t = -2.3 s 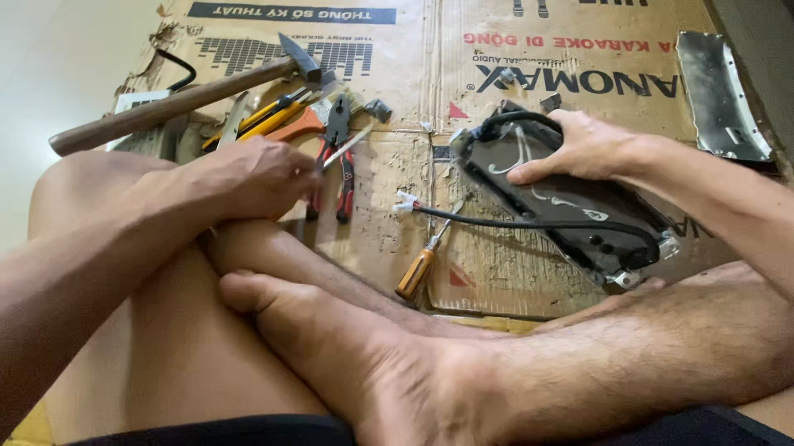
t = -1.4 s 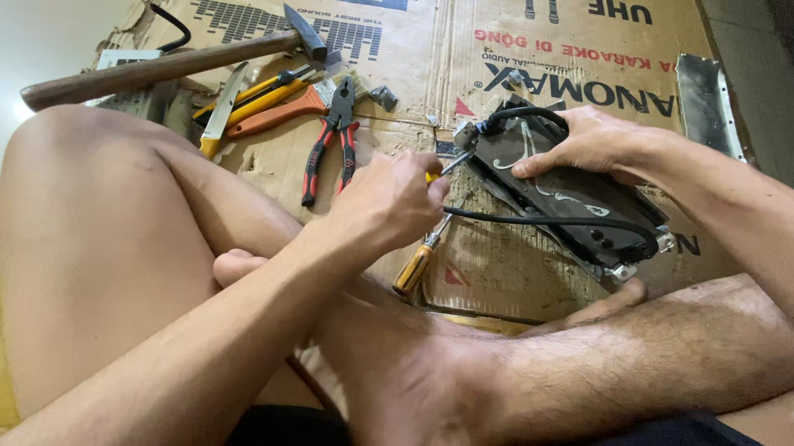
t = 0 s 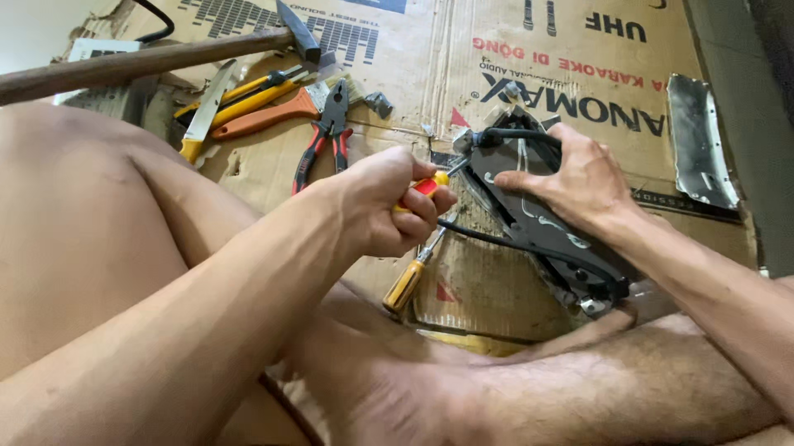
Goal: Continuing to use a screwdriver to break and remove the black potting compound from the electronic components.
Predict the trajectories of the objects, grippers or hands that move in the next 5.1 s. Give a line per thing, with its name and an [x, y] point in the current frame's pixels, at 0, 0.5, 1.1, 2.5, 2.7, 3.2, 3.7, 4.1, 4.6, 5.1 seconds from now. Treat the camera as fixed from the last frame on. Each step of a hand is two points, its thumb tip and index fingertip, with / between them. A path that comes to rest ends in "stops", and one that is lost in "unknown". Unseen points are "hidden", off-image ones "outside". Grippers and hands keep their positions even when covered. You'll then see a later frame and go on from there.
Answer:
yellow and red screwdriver: [438, 181] [437, 175] [435, 168] [438, 170] [421, 186] [431, 175] [428, 151] [435, 150] [424, 167] [437, 144]
left hand: [433, 176]/[436, 190] [434, 196]/[426, 195] [397, 175]/[415, 168] [432, 169]/[397, 182] [419, 216]/[403, 178] [427, 166]/[407, 175] [413, 133]/[400, 139] [401, 168]/[407, 119] [417, 139]/[379, 190] [414, 146]/[415, 116]
right hand: [494, 181]/[539, 155] [501, 183]/[546, 128] [493, 185]/[544, 143] [488, 184]/[541, 153] stops

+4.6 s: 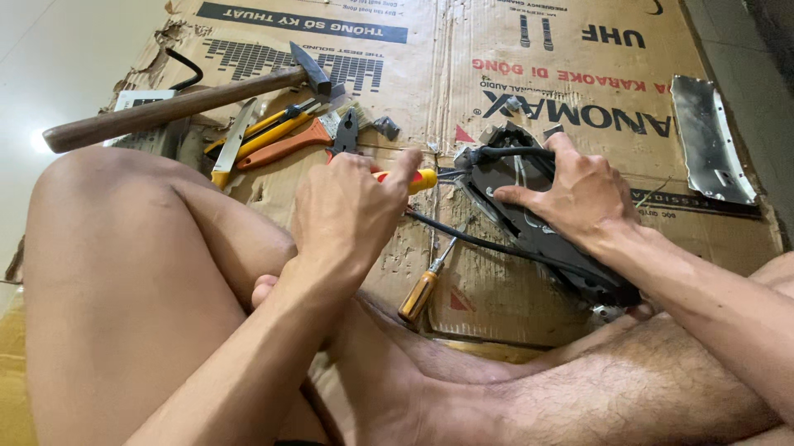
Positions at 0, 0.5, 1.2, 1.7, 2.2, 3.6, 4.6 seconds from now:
yellow and red screwdriver: [426, 178] [435, 156] [420, 168] [446, 158] [473, 116] [470, 146] [456, 150]
black potted electronic module with cables: [546, 219] [544, 218] [544, 222] [540, 252] [521, 255] [556, 233] [555, 229]
left hand: [416, 153]/[385, 203] [413, 160]/[413, 133] [395, 138]/[408, 161] [475, 147]/[453, 134] [522, 122]/[481, 104] [512, 162]/[469, 143] [489, 168]/[464, 162]
right hand: [493, 196]/[545, 156] [490, 196]/[543, 159] [492, 197]/[544, 157] [465, 206]/[497, 174] [447, 187]/[467, 186] [464, 184]/[467, 201] [454, 195]/[449, 202]

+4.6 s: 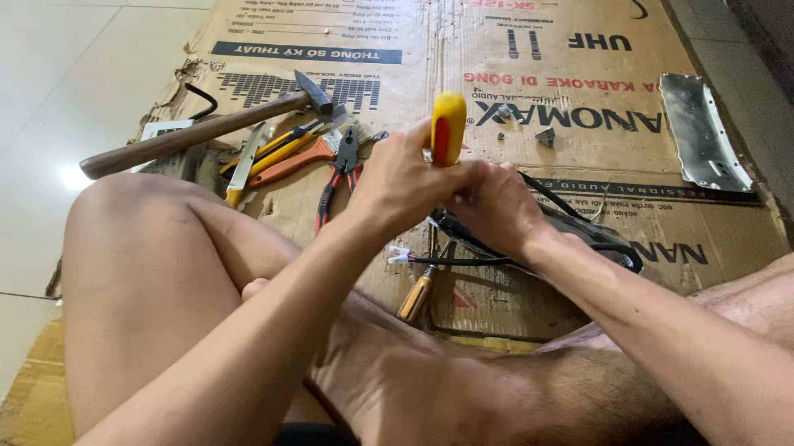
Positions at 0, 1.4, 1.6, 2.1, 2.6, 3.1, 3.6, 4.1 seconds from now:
yellow and red screwdriver: [444, 155] [440, 168] [439, 159] [449, 155] [442, 162] [446, 168] [413, 175] [430, 162]
left hand: [475, 169]/[453, 166] [467, 172]/[442, 151] [465, 168]/[442, 163] [475, 166]/[445, 157] [454, 179]/[457, 171] [464, 180]/[448, 172] [442, 187]/[431, 184] [448, 184]/[436, 190]
right hand: [450, 199]/[447, 206] [451, 194]/[446, 204] [446, 189]/[442, 200] [450, 187]/[444, 199] [450, 191]/[439, 196] [490, 182]/[484, 173] [476, 198]/[470, 191] [467, 207]/[463, 198]

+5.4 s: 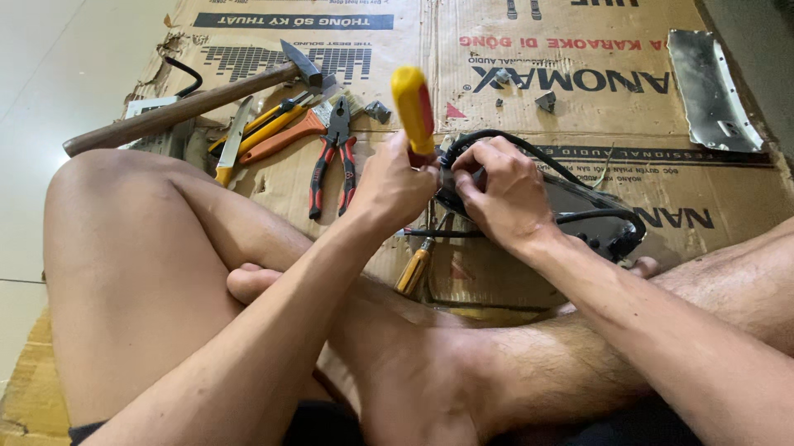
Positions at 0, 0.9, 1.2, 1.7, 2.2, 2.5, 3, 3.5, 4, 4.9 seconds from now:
yellow and red screwdriver: [422, 145] [376, 133] [360, 134] [366, 133] [355, 144] [354, 144] [345, 151] [338, 137] [347, 141] [356, 143]
left hand: [436, 166]/[435, 162] [412, 149]/[413, 163] [407, 147]/[398, 161] [414, 148]/[410, 158] [407, 152]/[403, 165] [409, 151]/[404, 163] [400, 157]/[400, 167] [372, 157]/[375, 171] [381, 169]/[384, 184] [392, 174]/[370, 176]
right hand: [458, 173]/[454, 171] [454, 176]/[454, 173] [454, 179]/[453, 174] [454, 179]/[453, 174] [447, 183]/[448, 174] [440, 185]/[443, 181] [437, 190]/[444, 178] [440, 182]/[440, 177] [447, 177]/[449, 175] [436, 167]/[435, 174]

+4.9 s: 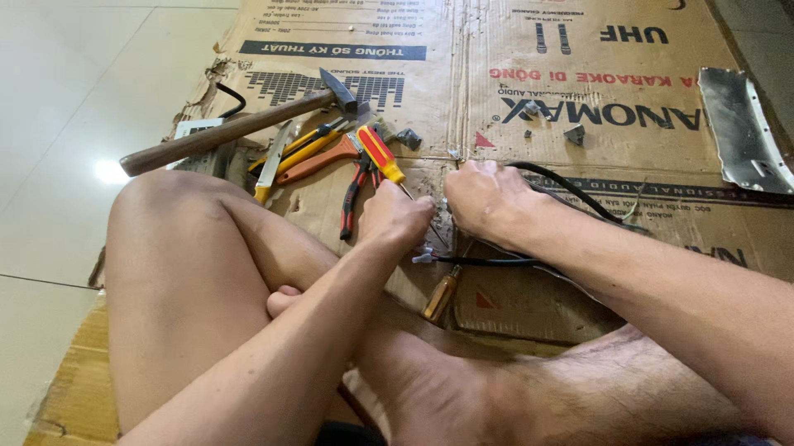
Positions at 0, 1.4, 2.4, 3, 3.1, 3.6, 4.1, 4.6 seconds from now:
yellow and red screwdriver: [393, 173] [426, 168] stops
black potted electronic module with cables: [564, 225] [565, 248] [552, 240] [537, 213] [536, 204] [562, 193] [577, 189] [577, 189]
left hand: [424, 202]/[401, 201] [459, 217]/[466, 216] [453, 191]/[452, 207] [437, 195]/[438, 193] [437, 188]/[446, 189] [468, 223]/[479, 226] [485, 219]/[492, 236] [501, 206]/[510, 219]
right hand: [465, 196]/[463, 202] [483, 221]/[474, 217] [503, 249]/[539, 192] [485, 207]/[532, 189] [498, 206]/[541, 179] [551, 182]/[587, 137] [479, 245]/[477, 230] [485, 224]/[475, 223]

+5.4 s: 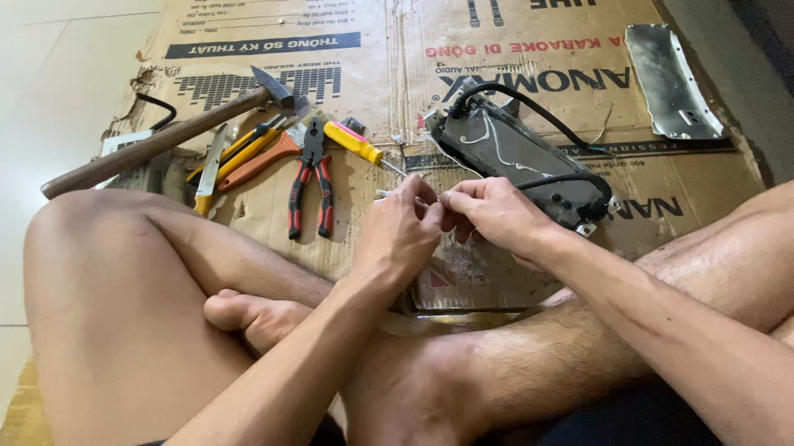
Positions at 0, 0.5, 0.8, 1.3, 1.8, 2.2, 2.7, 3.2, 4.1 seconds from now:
red plastic tub of scrap parts: hidden hidden hidden outside outside outside outside [636, 255] [303, 139]
left hand: [440, 205]/[438, 204] [453, 197]/[449, 225] [608, 158]/[590, 180] outside outside outside outside [549, 197]/[515, 204] [289, 194]/[311, 202]
right hand: [446, 198]/[436, 212] [451, 189]/[447, 212] [607, 172]/[592, 167] outside outside outside outside [705, 185]/[639, 182] [391, 143]/[388, 130]

